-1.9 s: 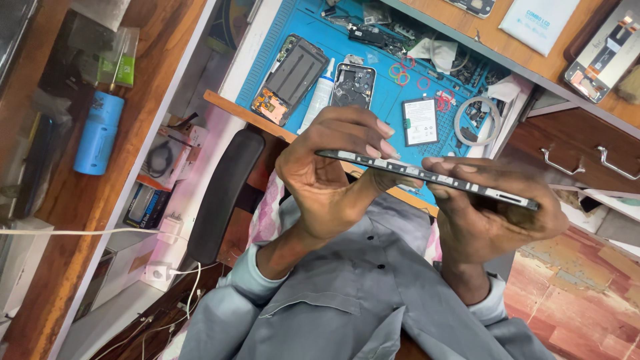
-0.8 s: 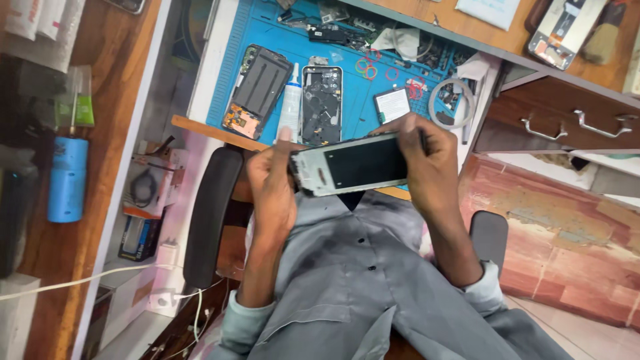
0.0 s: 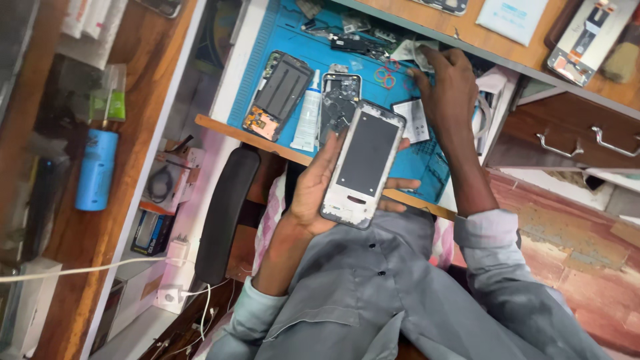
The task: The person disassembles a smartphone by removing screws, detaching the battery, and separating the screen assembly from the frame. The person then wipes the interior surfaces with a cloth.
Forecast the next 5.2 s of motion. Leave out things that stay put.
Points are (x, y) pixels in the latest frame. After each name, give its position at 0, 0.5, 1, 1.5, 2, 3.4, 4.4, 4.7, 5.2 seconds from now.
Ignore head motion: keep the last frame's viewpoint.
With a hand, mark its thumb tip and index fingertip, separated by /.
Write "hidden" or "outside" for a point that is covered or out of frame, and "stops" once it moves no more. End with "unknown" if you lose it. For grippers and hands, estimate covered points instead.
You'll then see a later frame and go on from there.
smartphone frame with black and silver plate: (364, 163) (362, 150) (374, 144) (360, 132) (348, 133) (340, 129) (306, 123) (162, 223) (186, 255)
white cleaning cloth: (415, 53) (405, 53) (394, 148) (354, 164) (355, 169) (369, 184) (391, 99) stops
left hand: (326, 131)/(387, 124) (316, 121)/(381, 106) (328, 121)/(380, 108) (316, 107)/(382, 94) (299, 118)/(354, 87) (290, 101)/(362, 86) (255, 101)/(314, 69) (250, 98)/(307, 63) (262, 93)/(310, 61)
right hand: (414, 74)/(425, 53) (414, 58)/(414, 50) (404, 127)/(416, 107) (346, 229)/(338, 165) (364, 227)/(358, 156) (400, 183)/(381, 185) (411, 138)/(411, 127) (427, 147)/(430, 141) (417, 115)/(407, 107)

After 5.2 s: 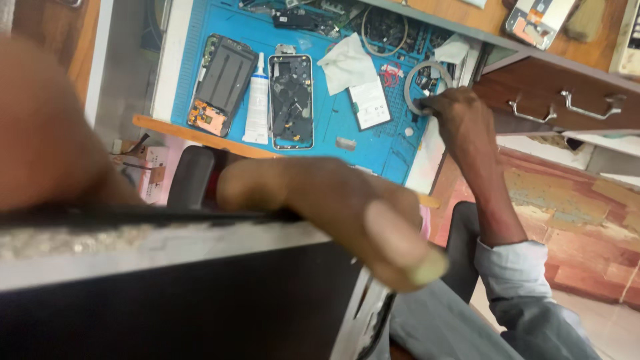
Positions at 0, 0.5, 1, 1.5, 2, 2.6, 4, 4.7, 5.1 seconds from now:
smartphone frame with black and silver plate: (170, 310) (232, 234) (387, 155) (394, 154) (388, 150) (383, 149) (395, 158) (403, 162) (403, 160)
left hand: (262, 95)/(322, 54) (273, 95)/(331, 50) (346, 106)/(388, 88) (359, 100)/(405, 109) (366, 94)/(376, 121) (374, 102)/(372, 123) (380, 114)/(376, 133) stops
right hand: (438, 112)/(427, 103) (392, 197)/(394, 181) (475, 162)/(475, 158) (396, 134)/(402, 120) (381, 136)/(387, 123) (377, 141)/(383, 127) (377, 152)/(381, 138) (373, 153)/(381, 140) (374, 159)/(379, 144)

